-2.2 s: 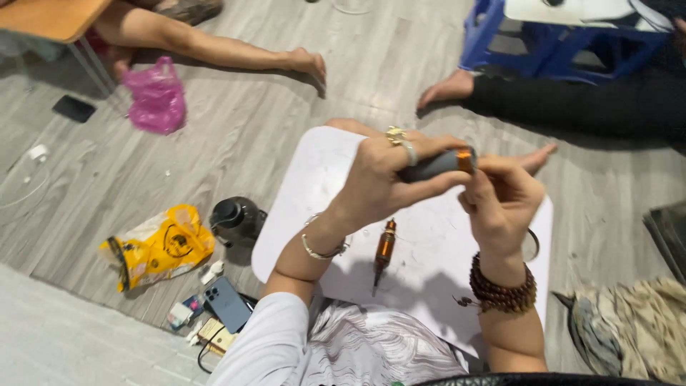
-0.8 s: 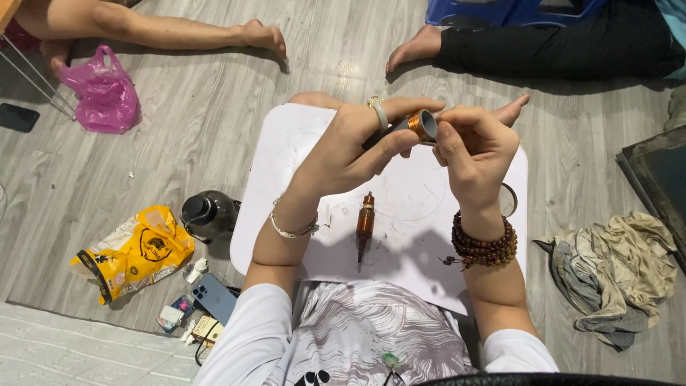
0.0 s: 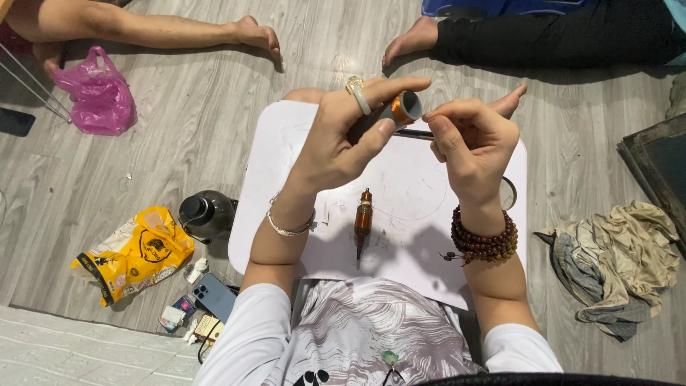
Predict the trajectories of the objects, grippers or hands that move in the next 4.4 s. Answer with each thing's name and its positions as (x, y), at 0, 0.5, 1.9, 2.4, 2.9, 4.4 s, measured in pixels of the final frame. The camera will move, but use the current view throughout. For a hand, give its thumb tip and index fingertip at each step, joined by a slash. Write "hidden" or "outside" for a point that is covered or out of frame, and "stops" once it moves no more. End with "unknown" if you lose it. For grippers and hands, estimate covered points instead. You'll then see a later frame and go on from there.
grey tube wound with copper wire: (384, 117) (380, 107) (384, 162) (379, 126) (384, 118) (378, 96)
left hand: (396, 131)/(421, 85) (390, 119)/(411, 77) (396, 170)/(392, 138) (402, 141)/(399, 107) (398, 134)/(387, 107) (405, 107)/(397, 68)
right hand: (433, 119)/(433, 119) (436, 156)/(435, 153) (414, 122)/(416, 127) (412, 123)/(404, 126) (414, 130)/(413, 131) (419, 128)/(411, 115)

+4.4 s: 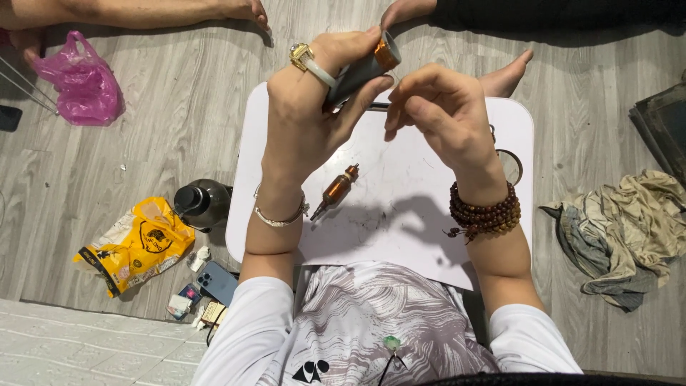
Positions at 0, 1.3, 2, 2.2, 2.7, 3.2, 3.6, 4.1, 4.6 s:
grey tube wound with copper wire: (361, 72) (375, 93) (346, 94) (337, 95) (323, 118) (361, 106) (358, 114) (367, 143) (366, 98)
left hand: (392, 83)/(378, 38) (396, 108)/(389, 71) (383, 107)/(358, 67) (375, 107)/(347, 66) (361, 132)/(332, 89) (393, 119)/(378, 77) (399, 133)/(378, 82) (380, 162)/(389, 117) (392, 115)/(387, 65)
right hand: (411, 105)/(401, 92) (390, 102)/(393, 96) (368, 83)/(367, 87) (363, 92)/(362, 97) (374, 102)/(373, 102) (394, 137)/(383, 118) (410, 122)/(403, 118) (405, 103)/(407, 116) (409, 111)/(400, 110)

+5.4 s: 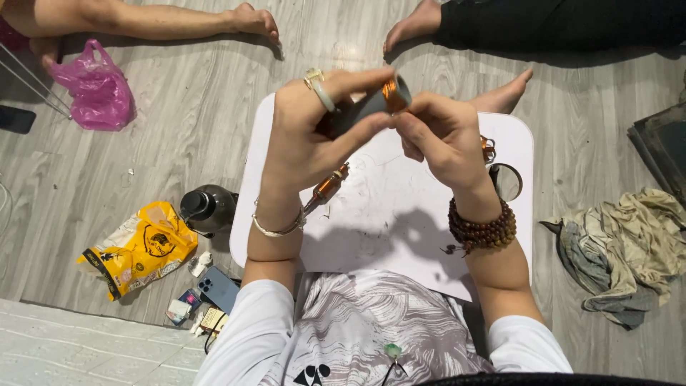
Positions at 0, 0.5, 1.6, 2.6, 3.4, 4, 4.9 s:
grey tube wound with copper wire: (368, 106) (371, 92) (385, 94) (393, 104) (391, 105) (367, 109) (342, 122)
left hand: (392, 124)/(387, 77) (388, 110)/(378, 78) (391, 104)/(385, 61) (414, 112)/(409, 70) (410, 113)/(407, 71) (397, 120)/(389, 74) (376, 134)/(362, 84)
right hand: (404, 120)/(397, 120) (401, 107)/(401, 110) (405, 109)/(406, 114) (419, 119)/(418, 115) (403, 115)/(388, 118) (376, 118)/(372, 125) (367, 113)/(366, 118)

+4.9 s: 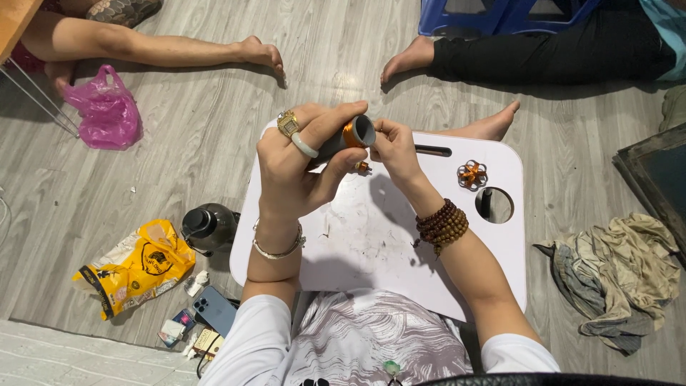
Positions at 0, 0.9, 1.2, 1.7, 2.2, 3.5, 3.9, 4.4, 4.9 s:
grey tube wound with copper wire: (343, 140) (296, 143) (276, 136) (223, 112) (148, 127) (378, 173) (376, 110) (357, 131) (366, 150)
left hand: (373, 152)/(362, 107) (322, 155)/(309, 108) (295, 146)/(286, 102) (222, 119)/(217, 76) (119, 135)/(107, 82) (388, 180)/(384, 160) (394, 122)/(377, 97) (378, 144)/(359, 133) (384, 155)/(374, 137)
right hand: (365, 134)/(365, 139) (375, 133)/(375, 137) (379, 136)/(378, 139) (373, 139)/(372, 141) (372, 139)/(369, 138) (397, 138)/(391, 141) (403, 136)/(396, 136) (390, 140)/(388, 143) (396, 127)/(394, 133)

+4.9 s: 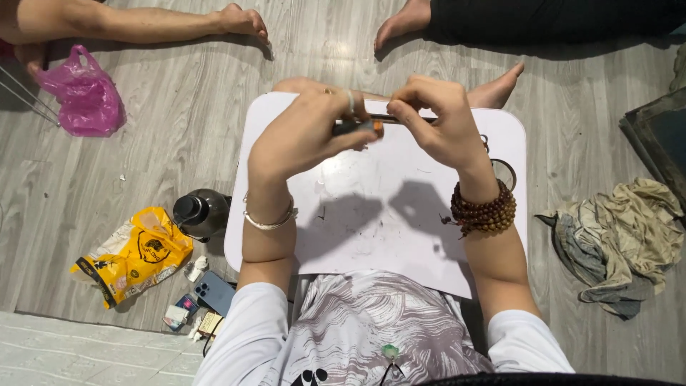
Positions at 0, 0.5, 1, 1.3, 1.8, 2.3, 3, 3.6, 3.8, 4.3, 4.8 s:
grey tube wound with copper wire: (356, 129) (355, 130) (360, 89) (341, 95) (328, 109) (336, 118) (335, 128) (332, 111) (359, 121) (367, 114) (363, 114)
left hand: (376, 133)/(364, 114) (376, 143)/(358, 131) (384, 101)/(370, 60) (370, 110)/(365, 71) (367, 120)/(351, 89) (371, 138)/(363, 110) (372, 142)/(356, 111) (367, 123)/(357, 86) (383, 139)/(383, 90) (397, 132)/(392, 90) (377, 139)/(397, 91)
right hand: (388, 103)/(387, 109) (394, 108)/(394, 116) (395, 115)/(389, 110) (394, 133)/(391, 124) (408, 128)/(408, 119) (415, 142)/(412, 141) (392, 157)/(390, 153) (395, 130)/(382, 96) (378, 126)/(383, 88) (397, 130)/(396, 125) (399, 136)/(400, 125)

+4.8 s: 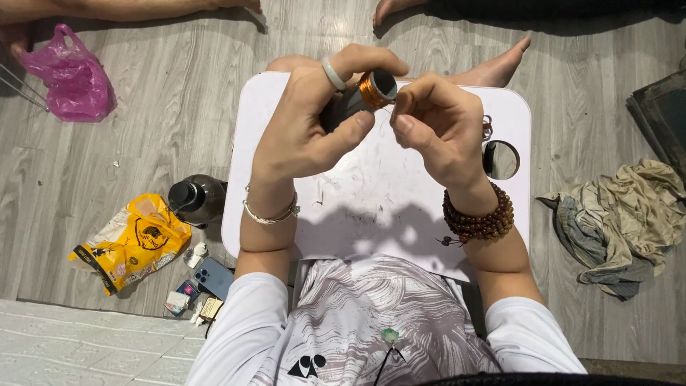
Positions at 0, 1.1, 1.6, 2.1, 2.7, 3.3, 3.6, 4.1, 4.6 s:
grey tube wound with copper wire: (359, 99) (372, 106) (374, 106) (380, 102) (383, 110) (382, 114) (384, 111) (374, 124) (387, 119)
left hand: (374, 127)/(396, 72) (378, 122)/(401, 88) (388, 131)/(412, 79) (389, 120)/(417, 66) (383, 102)/(417, 80) (385, 105)/(418, 88) (391, 106)/(416, 88) (370, 117)/(405, 107) (385, 113)/(426, 100)
right hand: (399, 122)/(400, 109) (406, 125)/(409, 109) (413, 122)/(415, 106) (415, 117)/(420, 105) (410, 134)/(417, 111) (415, 124)/(415, 120) (409, 137)/(416, 117) (394, 140)/(407, 123) (398, 140)/(425, 117)

